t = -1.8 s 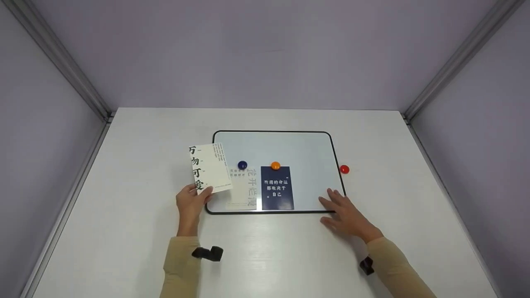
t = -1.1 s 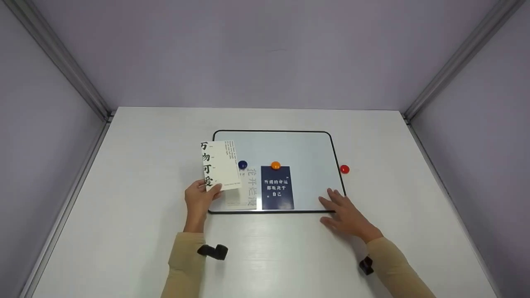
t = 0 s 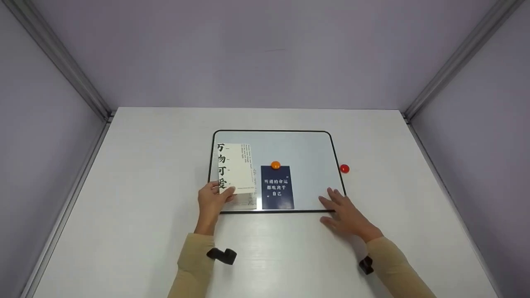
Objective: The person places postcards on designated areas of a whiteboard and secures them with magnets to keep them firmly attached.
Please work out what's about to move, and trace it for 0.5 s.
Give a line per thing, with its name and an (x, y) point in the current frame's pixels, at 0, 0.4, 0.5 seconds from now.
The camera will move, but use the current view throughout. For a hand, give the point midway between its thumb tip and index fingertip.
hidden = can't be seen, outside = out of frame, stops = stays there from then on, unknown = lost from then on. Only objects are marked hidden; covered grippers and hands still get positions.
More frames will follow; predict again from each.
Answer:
white postcard with black calligraphy: (236, 169) (245, 172) (247, 174)
left hand: (231, 184) (239, 188) (241, 189)

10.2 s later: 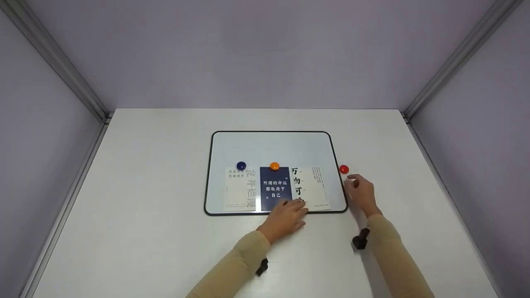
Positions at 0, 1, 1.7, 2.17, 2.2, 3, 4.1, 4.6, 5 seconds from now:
red round magnet: (344, 169) (344, 169) (344, 169) (344, 169) (344, 169) (345, 169) (340, 164) (334, 164) (331, 163)
right hand: (346, 178) (347, 172) (346, 170) (345, 169) (345, 169) (345, 169) (340, 164) (333, 164) (331, 163)

